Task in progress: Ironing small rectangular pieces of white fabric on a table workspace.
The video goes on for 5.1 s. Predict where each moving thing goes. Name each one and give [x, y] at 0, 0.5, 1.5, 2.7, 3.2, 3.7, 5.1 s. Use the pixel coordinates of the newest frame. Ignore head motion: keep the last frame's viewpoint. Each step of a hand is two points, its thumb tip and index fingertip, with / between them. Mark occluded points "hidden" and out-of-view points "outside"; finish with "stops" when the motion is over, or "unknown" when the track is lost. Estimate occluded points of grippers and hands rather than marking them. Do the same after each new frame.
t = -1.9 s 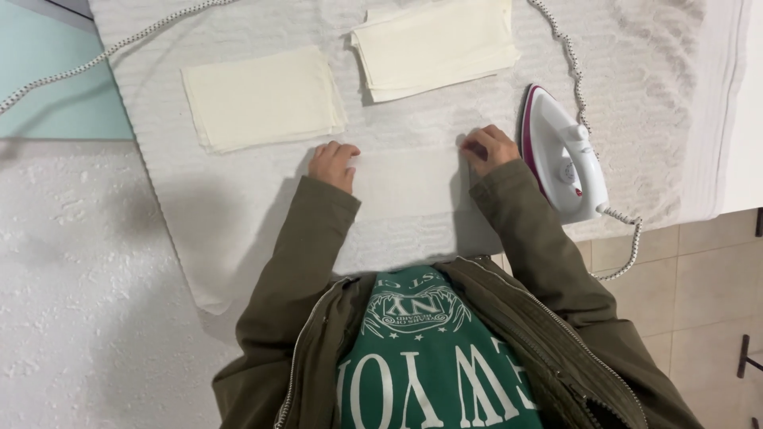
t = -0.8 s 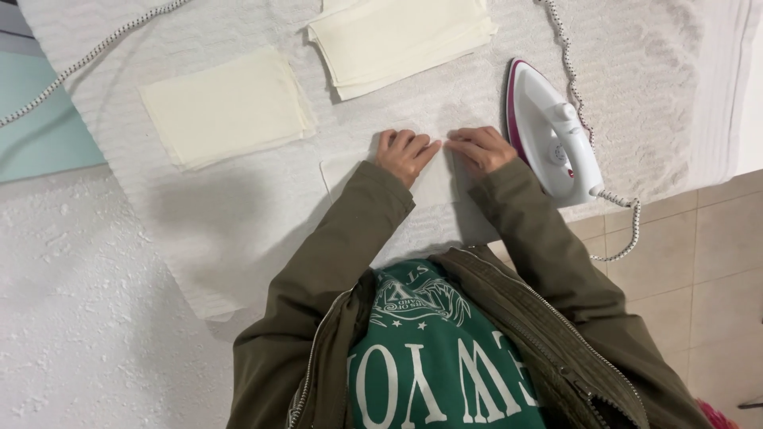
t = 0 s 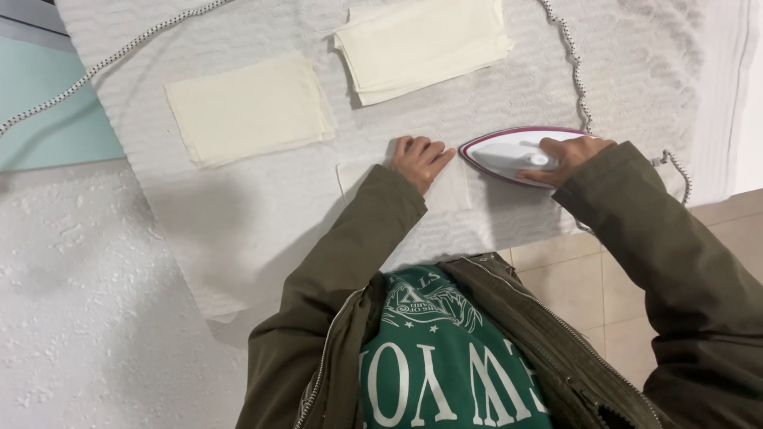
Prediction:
white and magenta iron: [531, 157] [525, 146] [495, 143] [467, 135] [454, 133] [430, 135] [378, 143]
left hand: [433, 160]/[451, 149] [418, 164]/[431, 151] [398, 170]/[413, 149] [350, 165]/[351, 158] [340, 169]/[348, 157] [337, 168]/[345, 153] [300, 168]/[284, 149]
right hand: [520, 178]/[544, 162] [517, 170]/[541, 149] [486, 172]/[502, 138] [456, 162]/[476, 136] [444, 159]/[462, 127] [421, 158]/[441, 131] [367, 163]/[389, 139]

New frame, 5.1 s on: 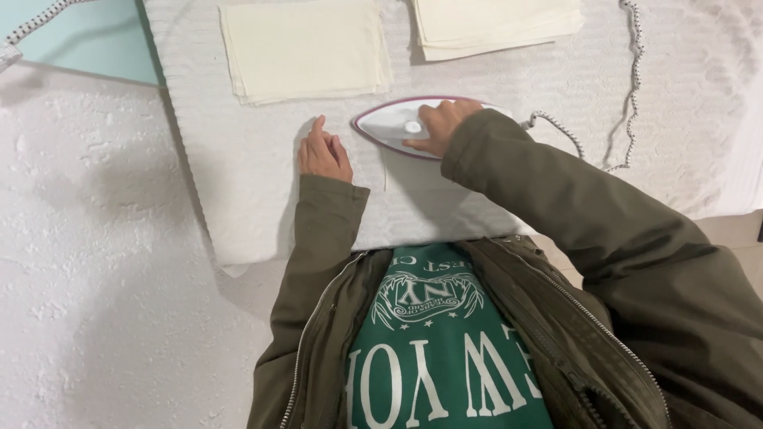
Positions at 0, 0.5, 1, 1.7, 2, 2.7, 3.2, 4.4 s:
white and magenta iron: [420, 126] [506, 134] [555, 137] [466, 131] [435, 130] [410, 129] stops
left hand: [334, 140]/[322, 118] [381, 160]/[393, 140] [378, 161]/[387, 140] [371, 161]/[381, 142] [353, 161]/[360, 148] [308, 157]/[310, 143] stops
right hand: [405, 145]/[430, 124] [496, 139]/[523, 131] [548, 139]/[576, 131] [455, 149]/[478, 126] [425, 148]/[448, 126] [399, 148]/[421, 124] stops

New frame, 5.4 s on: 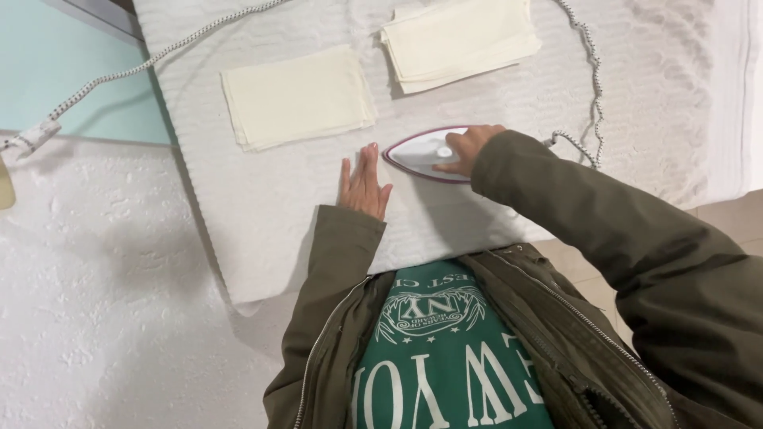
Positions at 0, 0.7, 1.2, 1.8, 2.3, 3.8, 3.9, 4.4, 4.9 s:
white and magenta iron: [446, 154] [479, 146] [486, 143] [493, 143] [506, 143] [592, 113] stops
small white fabric rectangle: [432, 187] [432, 187] [432, 187] [432, 187] [432, 187] [495, 159] [464, 178] [413, 191] [419, 194]
left hand: [389, 187]/[368, 149] [398, 195]/[384, 157] [398, 194]/[386, 156] [396, 193]/[385, 155] [396, 194]/[385, 156] [469, 181]/[464, 139] [443, 190]/[434, 151] [369, 201]/[347, 180] [375, 186]/[371, 170]
right hand: [435, 169]/[455, 145] [469, 159]/[489, 140] [476, 155]/[500, 141] [486, 156]/[507, 139] [495, 147]/[523, 133] [504, 135]/[503, 117] [460, 139]/[454, 127] [436, 169]/[432, 146] [464, 179]/[466, 166]

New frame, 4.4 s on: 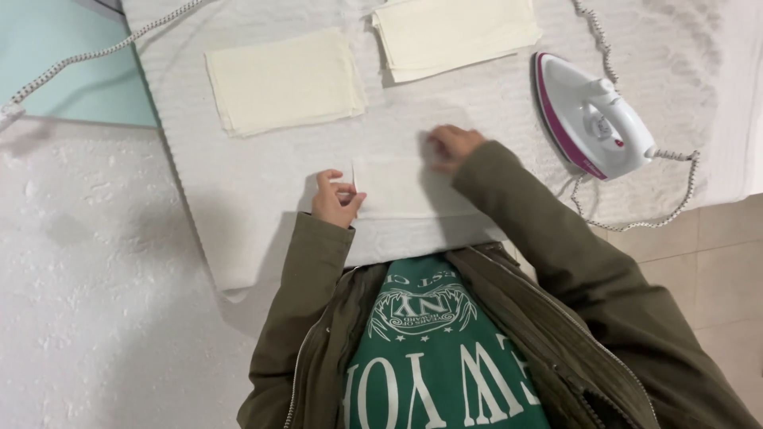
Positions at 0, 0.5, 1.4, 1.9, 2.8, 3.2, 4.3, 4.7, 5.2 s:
white and magenta iron: [590, 117] [590, 117] [590, 117] [590, 117] [590, 117] [552, 154] [523, 155] [512, 153] [495, 151]
small white fabric rectangle: [408, 187] [416, 190] [427, 183] stops
left hand: [363, 196]/[341, 174] [370, 181]/[366, 164] [378, 170]/[375, 153] [445, 166]/[453, 157] [436, 172]/[458, 157] [438, 170]/[457, 157] [415, 172]/[432, 155] [409, 172]/[422, 155] [391, 175]/[404, 156]
right hand: [433, 166]/[429, 142] [460, 176]/[463, 163] [473, 157]/[478, 149] [477, 163]/[475, 157] [549, 123]/[558, 104] [549, 166]/[573, 141] [513, 179]/[532, 152] [503, 176]/[520, 150] [486, 176]/[503, 148]

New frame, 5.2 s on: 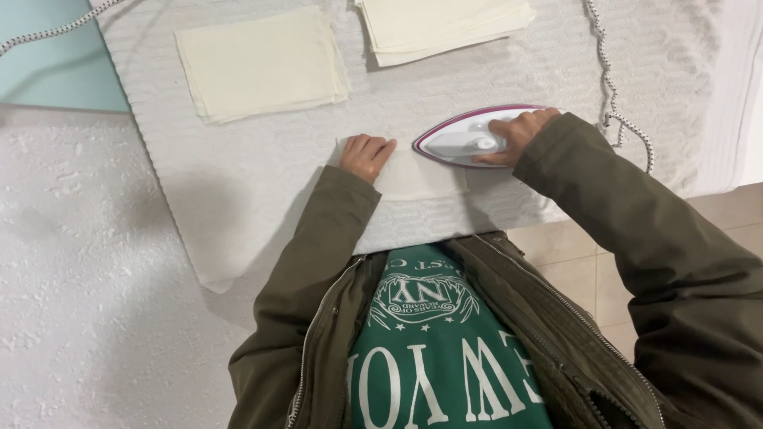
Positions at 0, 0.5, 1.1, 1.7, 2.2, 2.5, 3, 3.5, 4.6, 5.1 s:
white and magenta iron: [484, 137] [479, 135] [466, 134] [440, 136] [417, 140] [404, 141] [400, 138] [425, 141] [534, 158] [504, 177]
left hand: [377, 161]/[391, 142] [343, 155]/[348, 147] [338, 159]/[351, 147] [334, 166]/[351, 148] [332, 160]/[342, 142] [323, 154]/[326, 132] [319, 152]/[322, 133] [332, 170]/[347, 148] [354, 162]/[351, 153] [389, 166]/[390, 152]
right hand: [474, 163]/[492, 134] [471, 161]/[489, 130] [458, 162]/[480, 134] [436, 158]/[455, 130] [410, 161]/[432, 136] [397, 162]/[418, 135] [394, 158]/[412, 133] [417, 158]/[436, 134] [529, 167]/[553, 159] [508, 180]/[520, 183]

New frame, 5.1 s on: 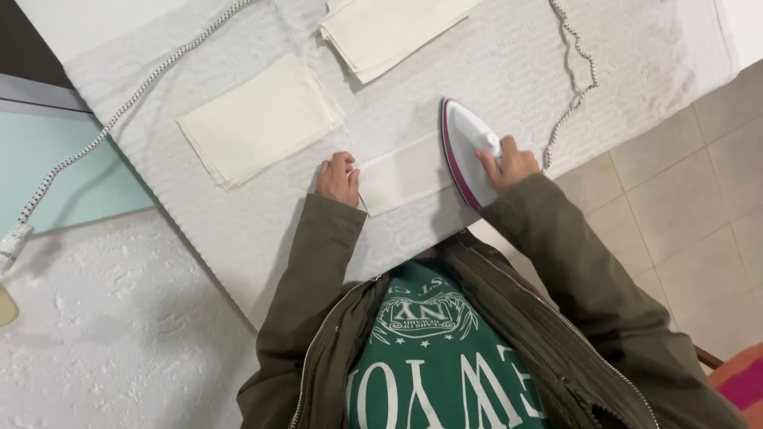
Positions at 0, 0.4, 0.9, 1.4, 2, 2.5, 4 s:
white and magenta iron: [475, 153] [471, 151] [455, 159] [426, 160] [393, 159] [382, 162] [380, 175]
left hand: [355, 172]/[351, 159] [354, 168]/[347, 155] [353, 171]/[347, 156] [353, 167]/[343, 152] [351, 163]/[341, 148] [340, 163]/[335, 150] [322, 166]/[322, 157]
right hand: [479, 154]/[497, 152] [481, 152]/[495, 155] [459, 159]/[473, 162] [430, 162]/[448, 162] [397, 168]/[416, 163] [387, 168]/[407, 162] [382, 179]/[404, 171]

